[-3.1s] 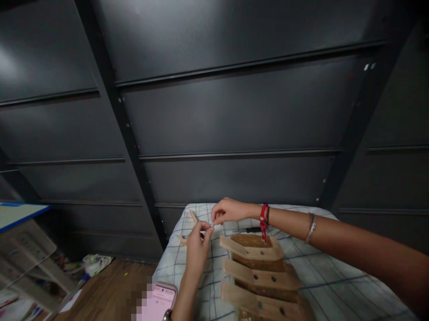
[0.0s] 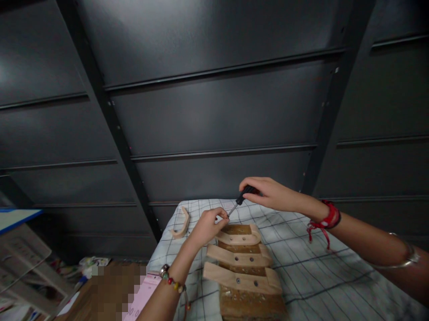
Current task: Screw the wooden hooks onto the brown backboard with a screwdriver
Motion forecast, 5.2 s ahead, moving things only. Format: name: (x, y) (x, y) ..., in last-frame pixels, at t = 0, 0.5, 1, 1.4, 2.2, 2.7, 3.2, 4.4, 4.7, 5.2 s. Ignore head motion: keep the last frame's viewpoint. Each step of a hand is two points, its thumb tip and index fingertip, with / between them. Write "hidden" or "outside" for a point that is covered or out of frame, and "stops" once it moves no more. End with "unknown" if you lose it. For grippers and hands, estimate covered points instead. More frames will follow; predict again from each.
black-handled screwdriver: (241, 199) (238, 202) (238, 209) (234, 215) (233, 216) (233, 217) (232, 214) (228, 219) stops
small metal screw: (228, 216) (228, 219) (231, 224) hidden hidden hidden hidden hidden hidden hidden
left hand: (228, 219)/(230, 221) (227, 223)/(231, 223) (235, 227)/(232, 225) (235, 231)/(234, 224) (238, 231)/(237, 224) (239, 234)/(238, 227) (239, 236)/(237, 231) (236, 240)/(234, 237) (234, 240)/(233, 237) (227, 249)/(229, 239)
right hand: (243, 195)/(240, 195) (239, 200)/(237, 198) (239, 207)/(236, 205) (236, 214)/(231, 211) (232, 216)/(228, 214) (231, 219)/(228, 217) (230, 218)/(227, 216) (231, 221)/(225, 220) (230, 220)/(225, 221) (227, 221)/(224, 221)

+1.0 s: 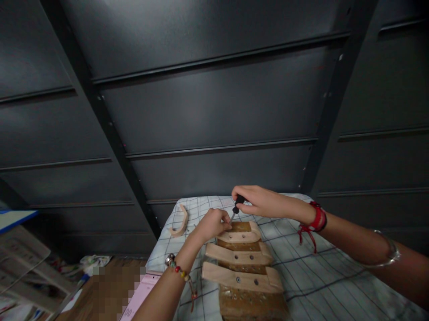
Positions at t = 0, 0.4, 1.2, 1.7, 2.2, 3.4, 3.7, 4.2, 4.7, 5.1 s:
black-handled screwdriver: (237, 208) (233, 214) (232, 215) (232, 216) (231, 213) (226, 218) (224, 219) (224, 218) (228, 216) (230, 218)
left hand: (235, 225)/(231, 223) (234, 228)/(233, 222) (238, 229)/(237, 221) (238, 232)/(238, 225) (238, 234)/(236, 229) (235, 238)/(233, 234) (233, 237)/(232, 235) (227, 247)/(228, 237) (227, 244)/(227, 236) (234, 236)/(230, 234)
right hand: (238, 205)/(235, 203) (235, 212)/(230, 209) (231, 214)/(227, 212) (230, 217)/(226, 216) (229, 216)/(226, 214) (230, 219)/(224, 219) (229, 219)/(224, 220) (226, 219)/(223, 220) (228, 217)/(223, 215) (229, 218)/(224, 216)

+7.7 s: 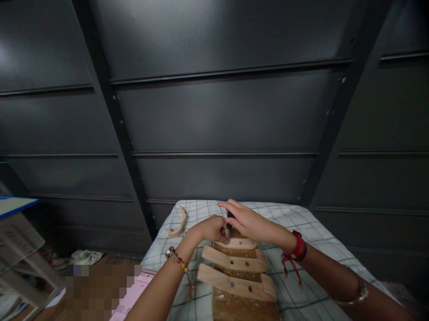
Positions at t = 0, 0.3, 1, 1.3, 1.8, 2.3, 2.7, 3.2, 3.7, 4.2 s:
right hand: (228, 219)/(217, 207) (224, 218)/(218, 212) (225, 216)/(220, 213) (225, 220)/(218, 210) (224, 218)/(224, 213) (227, 215)/(224, 209) (232, 211)/(225, 206) (226, 216)/(228, 213) (230, 218)/(227, 212) (232, 217)/(224, 211)

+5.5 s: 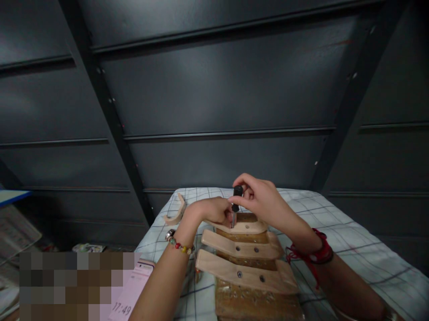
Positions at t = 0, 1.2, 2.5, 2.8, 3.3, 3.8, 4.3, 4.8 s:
right hand: (230, 198)/(234, 191) (231, 198)/(233, 193) (233, 195)/(224, 189) (226, 199)/(234, 196) (234, 197)/(230, 189) (231, 198)/(232, 191) (234, 197)/(226, 188) (232, 196)/(229, 189)

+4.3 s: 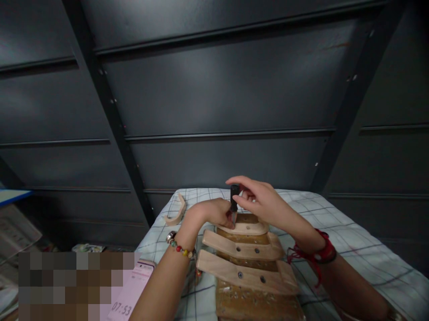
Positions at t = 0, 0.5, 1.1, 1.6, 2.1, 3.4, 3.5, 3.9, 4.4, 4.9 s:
left hand: (231, 229)/(230, 223) (231, 229)/(230, 225) (230, 229)/(231, 226) (229, 229)/(230, 225) (229, 229)/(230, 225) (230, 228)/(231, 225) (231, 230)/(231, 225) (232, 231)/(231, 224) (230, 229)/(240, 226) (233, 236)/(237, 226)
right hand: (235, 197)/(227, 188) (233, 196)/(230, 189) (232, 198)/(238, 196) (234, 201)/(232, 196) (230, 199)/(229, 193) (234, 199)/(228, 192) (236, 199)/(226, 191) (234, 198)/(231, 193) stops

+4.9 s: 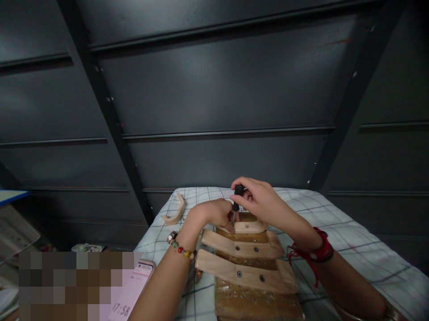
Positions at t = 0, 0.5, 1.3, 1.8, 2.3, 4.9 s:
left hand: (232, 235)/(236, 225) (234, 233)/(237, 225) (232, 227)/(235, 224) (233, 230)/(236, 223) (230, 227)/(234, 222) (228, 222)/(227, 218)

